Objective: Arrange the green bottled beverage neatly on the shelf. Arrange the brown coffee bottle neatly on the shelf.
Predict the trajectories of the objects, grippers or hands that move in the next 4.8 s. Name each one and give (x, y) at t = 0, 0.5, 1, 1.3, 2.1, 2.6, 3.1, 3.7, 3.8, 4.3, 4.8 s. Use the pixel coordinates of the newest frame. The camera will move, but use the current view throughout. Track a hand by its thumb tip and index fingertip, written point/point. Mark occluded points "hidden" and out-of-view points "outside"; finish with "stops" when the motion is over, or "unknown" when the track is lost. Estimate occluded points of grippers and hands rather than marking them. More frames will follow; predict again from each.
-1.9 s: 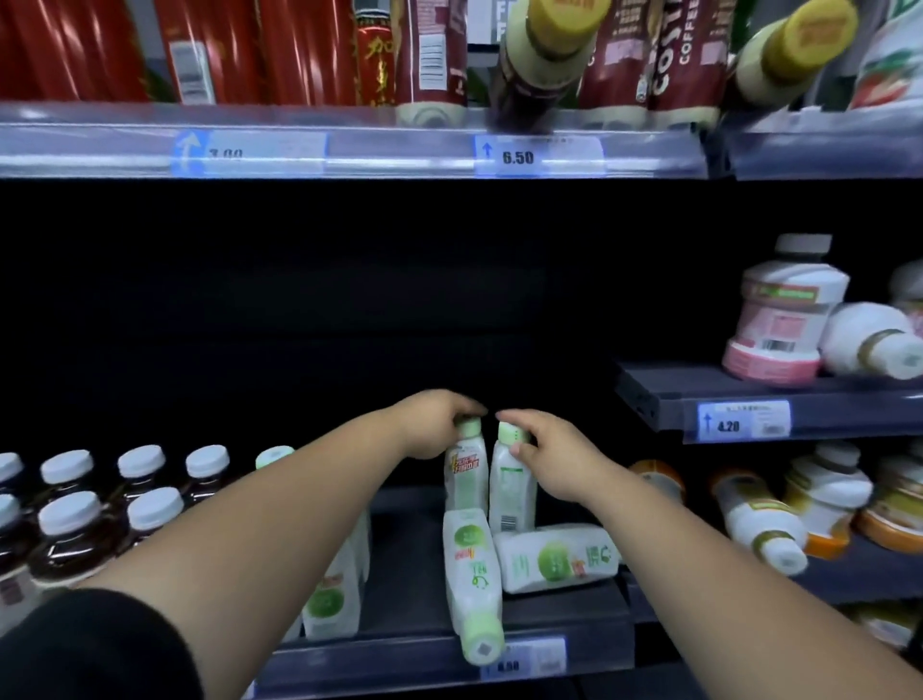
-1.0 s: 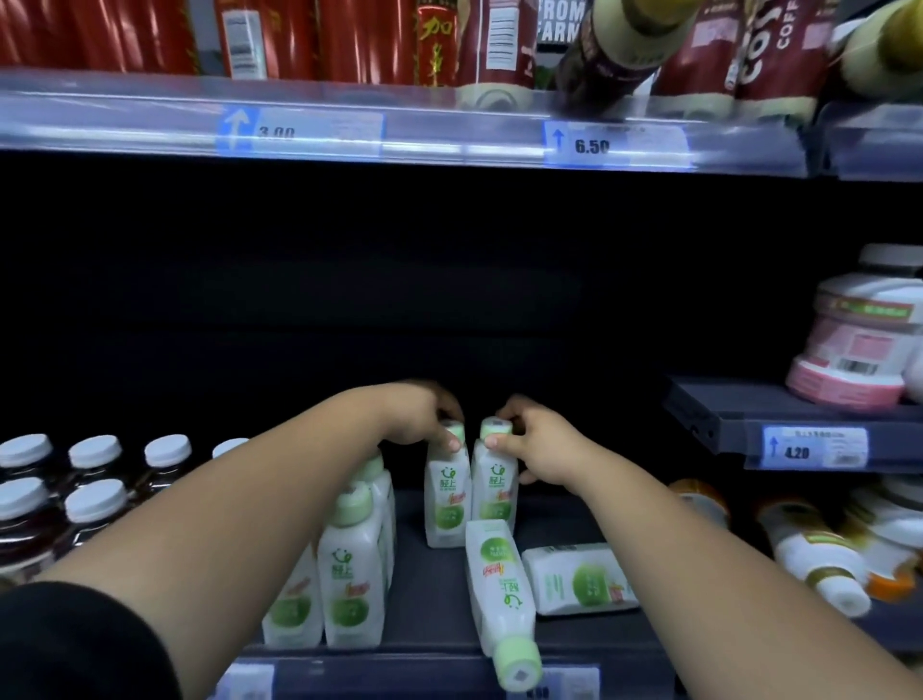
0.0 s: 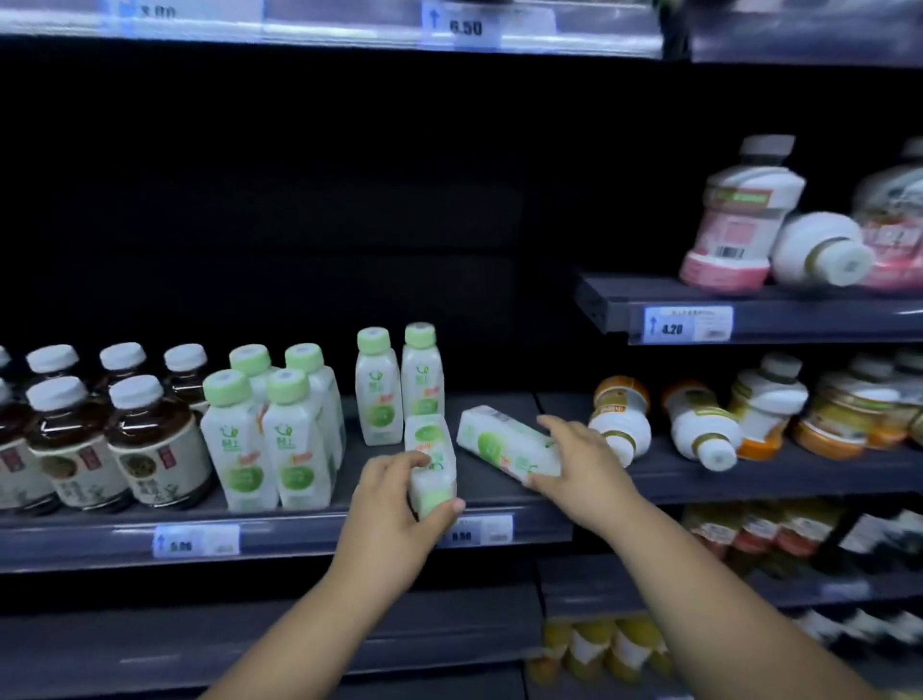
white bottle with green cap: (378, 387) (378, 387) (378, 387) (378, 387) (378, 387) (345, 350) stops
white bottle with green cap: (423, 375) (423, 375) (423, 375) (423, 375) (423, 375) (423, 375) (410, 365) (398, 369) (404, 358) stops
white bottle with green cap: (430, 462) (432, 459) (418, 445) (424, 444) (340, 446) (310, 409) (310, 409) (310, 409) (310, 409) (310, 409) hidden
white bottle with green cap: (509, 445) (515, 452) (515, 441) (488, 438) (396, 443) (372, 412) (372, 412) (372, 412) (372, 412) (372, 412) hidden
left hand: (459, 503)/(429, 458) (464, 485)/(418, 480) (403, 431)/(406, 396) (437, 398)/(441, 375) (367, 410)/(370, 378) (371, 347)/(376, 325) (378, 350)/(392, 343) (366, 361)/(380, 349) (366, 342)/(379, 325) (406, 160)/(415, 124) outside
right hand: (527, 477)/(539, 416) (532, 482)/(567, 459) (535, 410)/(570, 390) (492, 370)/(491, 364) (400, 379)/(392, 372) (424, 321)/(425, 318) (405, 337)/(404, 336) (389, 351)/(393, 348) (392, 338)/(394, 324) (422, 172)/(412, 109) outside

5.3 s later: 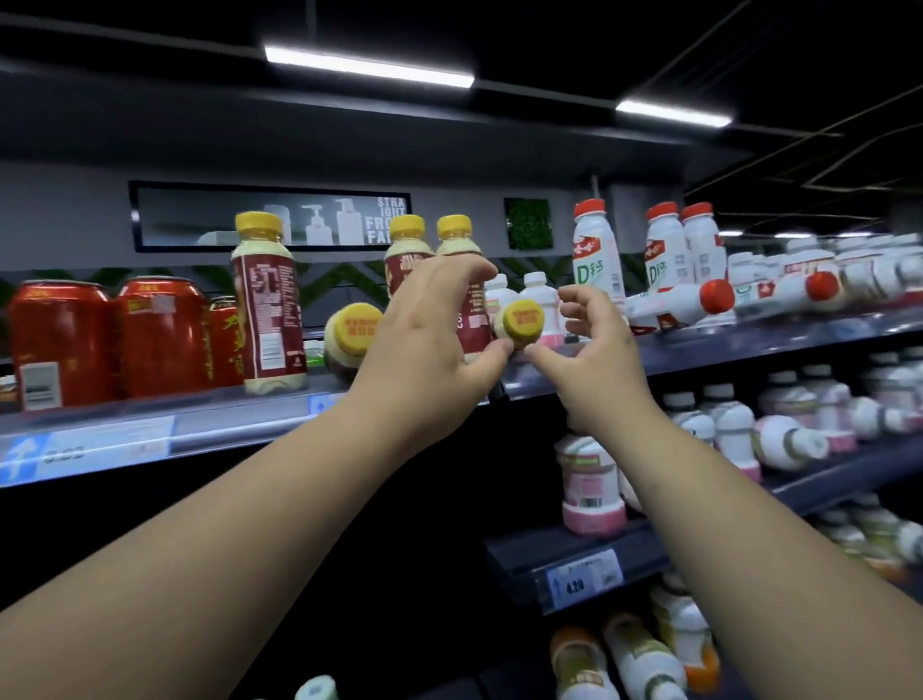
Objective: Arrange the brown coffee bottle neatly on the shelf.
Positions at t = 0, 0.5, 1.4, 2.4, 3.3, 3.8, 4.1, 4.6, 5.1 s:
brown Costa coffee bottle with yellow cap: (518, 323) (517, 324) (534, 286) stops
brown Costa coffee bottle with yellow cap: (461, 281) (463, 290) (463, 287) (468, 288) (477, 288) (481, 288) (489, 287) stops
brown Costa coffee bottle with yellow cap: (408, 270) (408, 270) (408, 270) (408, 270) (408, 270) (408, 270) (408, 270) (408, 270) (413, 291)
left hand: (506, 341)/(493, 275) (501, 336)/(483, 277) (510, 335)/(484, 270) (516, 319)/(461, 283) (519, 316)/(466, 278) (513, 317)/(471, 284) (525, 323)/(481, 283) (510, 340)/(489, 271) (385, 370)/(342, 288)
right hand: (527, 346)/(555, 292) (505, 348)/(507, 308) (519, 334)/(536, 295) (529, 327)/(539, 289) (522, 324)/(544, 272) (525, 323)/(545, 269) (530, 323)/(546, 265) (553, 306)/(567, 262) (400, 318)/(430, 249)

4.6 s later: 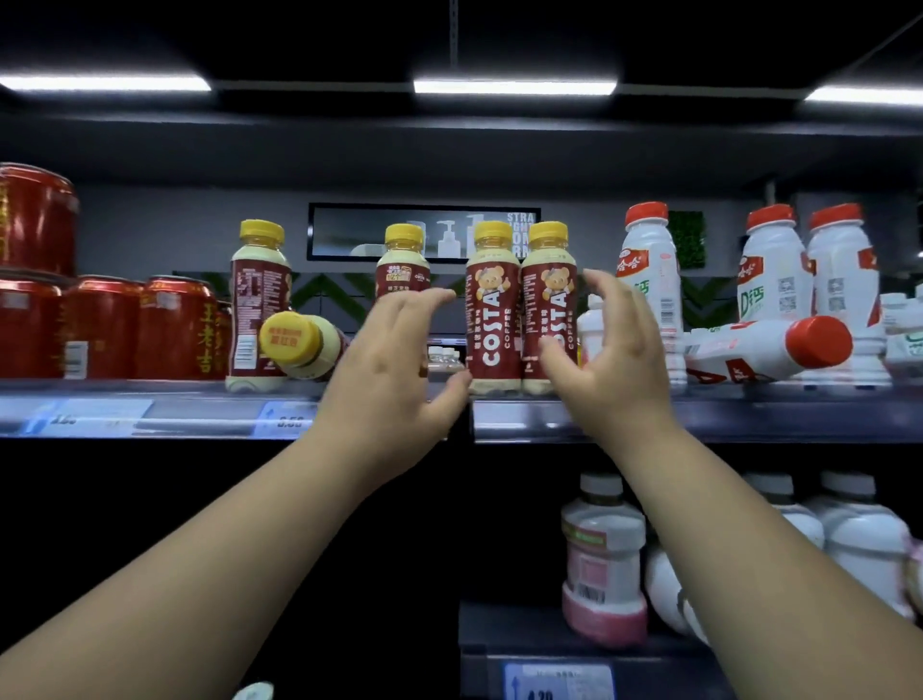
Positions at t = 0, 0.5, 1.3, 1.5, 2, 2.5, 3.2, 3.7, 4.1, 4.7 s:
brown Costa coffee bottle with yellow cap: (402, 286) (390, 302) (409, 304) (407, 305) (411, 307) (412, 307) (409, 308) (408, 306) (432, 306) (432, 306)
brown Costa coffee bottle with yellow cap: (306, 346) (320, 349) (370, 298) (365, 307) (365, 307) (358, 307) (359, 306) (359, 304) (363, 306) (386, 306)
left hand: (468, 368)/(449, 284) (325, 384)/(278, 294) (388, 327)/(353, 285) (384, 337)/(350, 297) (372, 333)/(322, 281) (369, 334)/(315, 274) (365, 331)/(325, 277) (371, 335)/(329, 276) (380, 336)/(335, 278) (414, 340)/(358, 282)
right hand: (548, 333)/(580, 279) (363, 330)/(412, 258) (384, 339)/(447, 287) (383, 341)/(431, 307) (381, 343)/(435, 299) (385, 344)/(439, 290) (395, 339)/(446, 276) (380, 336)/(437, 276) (501, 339)/(517, 283) (537, 356)/(572, 287)

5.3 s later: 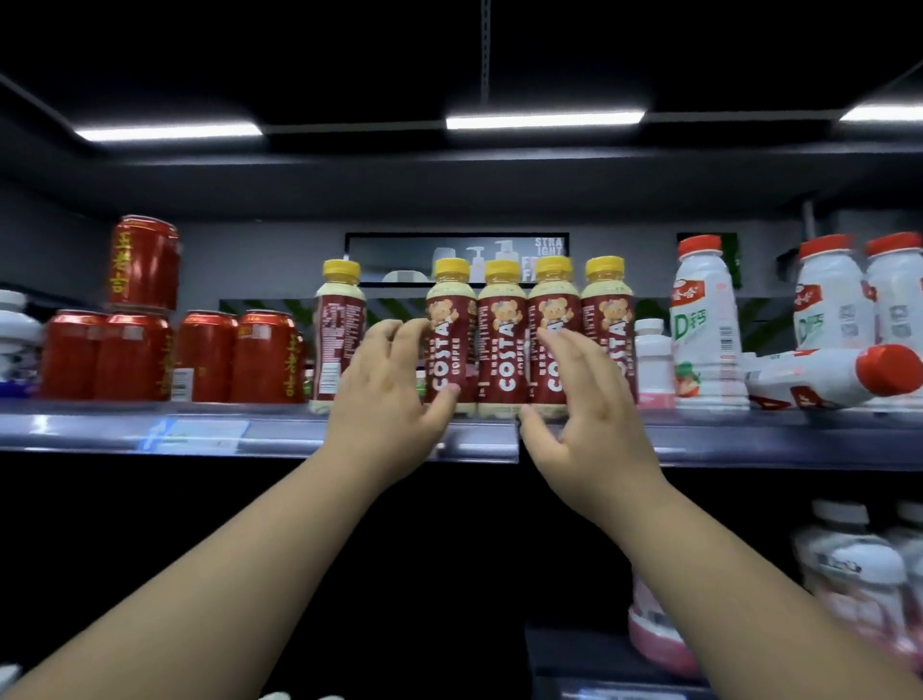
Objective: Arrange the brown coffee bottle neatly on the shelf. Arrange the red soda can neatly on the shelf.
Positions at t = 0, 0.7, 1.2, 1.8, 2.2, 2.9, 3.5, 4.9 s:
brown Costa coffee bottle with yellow cap: (337, 333) (337, 332) (354, 336) (385, 338) (392, 336) stops
red can with yellow lettering: (267, 357) (267, 357) (267, 357) (267, 357) (267, 357) (267, 357) (267, 357) (292, 358)
red can with yellow lettering: (203, 357) (203, 357) (203, 357) (203, 357) (203, 357) (203, 357) (203, 357) (242, 357)
left hand: (456, 380)/(420, 314) (286, 381)/(282, 327) (350, 375)/(332, 321) (397, 382)/(377, 331) (415, 380)/(376, 342) (411, 379)/(381, 342) (287, 409)/(264, 344) (253, 380)/(221, 329)
right hand: (524, 405)/(538, 328) (298, 375)/(360, 302) (367, 368)/(378, 300) (434, 387)/(479, 307) (434, 387)/(480, 306) (435, 388)/(478, 308) (283, 398)/(302, 318) (256, 373)/(327, 312)

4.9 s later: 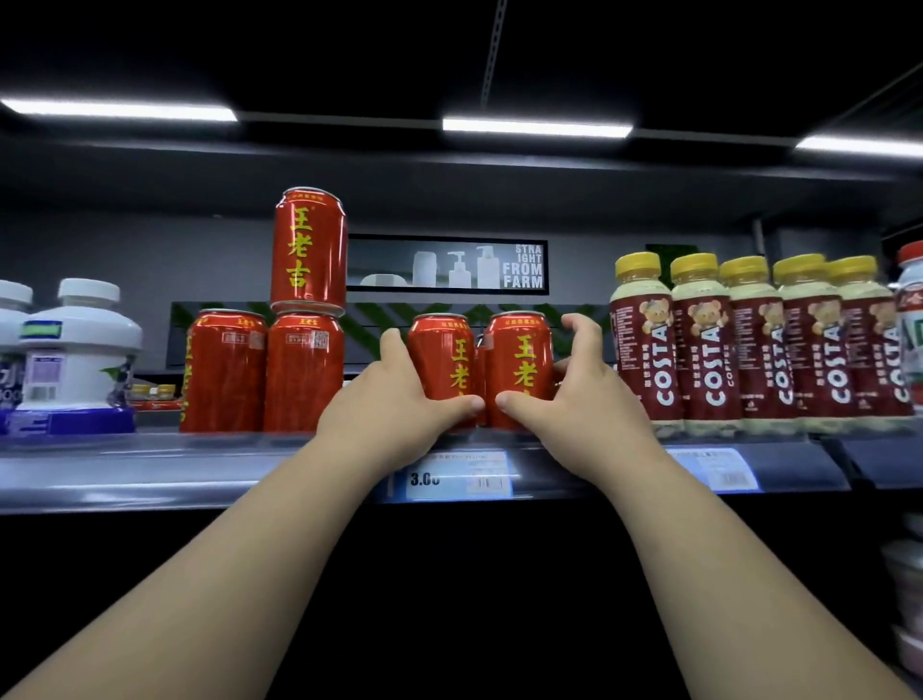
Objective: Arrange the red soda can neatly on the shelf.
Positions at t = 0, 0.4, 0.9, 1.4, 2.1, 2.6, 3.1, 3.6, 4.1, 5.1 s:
red can with yellow lettering: (518, 369) (542, 366) (558, 366) (557, 367) (541, 370) (541, 370) (541, 370) (541, 370) (557, 369) (557, 371)
red can with yellow lettering: (443, 369) (471, 367) (485, 368) stops
red can with yellow lettering: (309, 251) (309, 251) (309, 251) (309, 251) (296, 249) (340, 215) (353, 364) (359, 371) (405, 368) (414, 370)
left hand: (485, 398)/(404, 335) (508, 404)/(445, 317) (515, 399)/(448, 313) (459, 400)/(417, 317) (266, 350)/(199, 280) (274, 370)/(209, 289) (276, 375)/(209, 290) (375, 444)/(360, 356) (421, 391)/(371, 310) (259, 400)/(189, 312)
right hand: (496, 389)/(564, 314) (521, 382)/(579, 320) (533, 377)/(587, 322) (530, 375)/(583, 315) (242, 263)/(318, 202) (316, 240)/(390, 179) (352, 389)/(411, 302) (403, 397)/(427, 333) (540, 382)/(591, 306) (268, 388)/(297, 307)

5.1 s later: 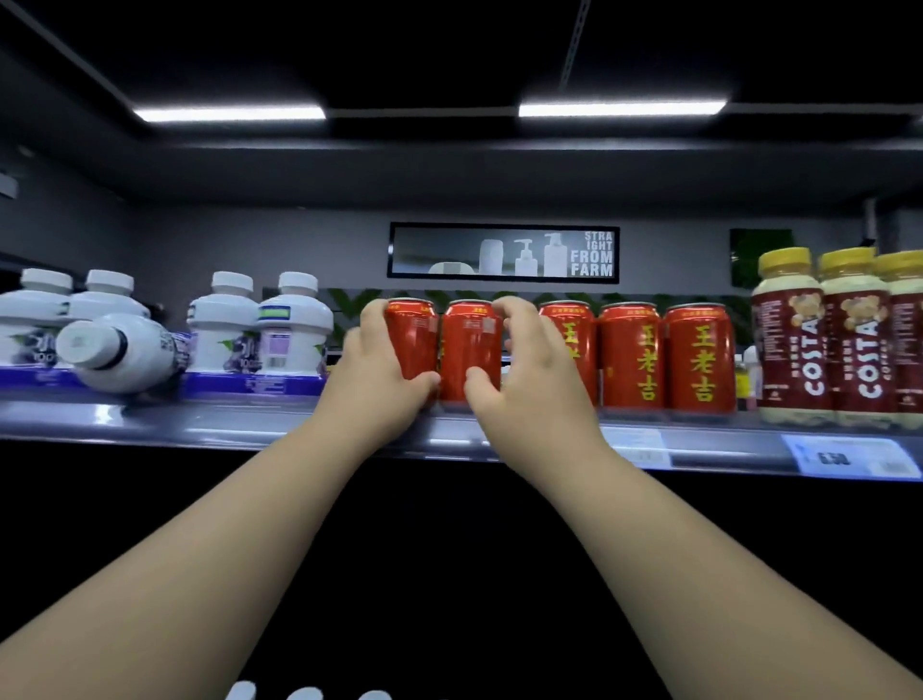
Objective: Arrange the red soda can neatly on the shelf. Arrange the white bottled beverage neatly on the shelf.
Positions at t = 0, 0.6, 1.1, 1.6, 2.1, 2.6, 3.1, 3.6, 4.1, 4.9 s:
red can with yellow lettering: (470, 352) (471, 352) (471, 352) (476, 351) (502, 353) stops
red can with yellow lettering: (410, 349) (393, 348) (394, 348) (417, 349) (438, 350) stops
white bottle with purple label: (291, 336) (291, 336) (291, 336) (291, 336) (291, 336) (291, 336) (291, 336) (303, 338) (323, 339) (337, 334)
white bottle with purple label: (222, 335) (222, 335) (222, 335) (222, 335) (222, 335) (222, 335) (222, 335) (221, 336) (276, 338) (284, 332)
left hand: (440, 375)/(385, 301) (417, 376)/(357, 300) (413, 376)/(360, 307) (438, 380)/(396, 323) (460, 391)/(422, 318) (340, 410)/(323, 343) (222, 405)/(211, 346) (224, 376)/(194, 308) (273, 369)/(226, 286) (277, 377)/(267, 329)
right hand: (471, 364)/(490, 298) (429, 364)/(501, 285) (432, 372)/(501, 295) (442, 368)/(501, 305) (498, 400)/(560, 341) (434, 438)/(468, 368) (281, 405)/(315, 339) (253, 364)/(346, 300) (285, 371)/(367, 293) (299, 373)/(376, 293)

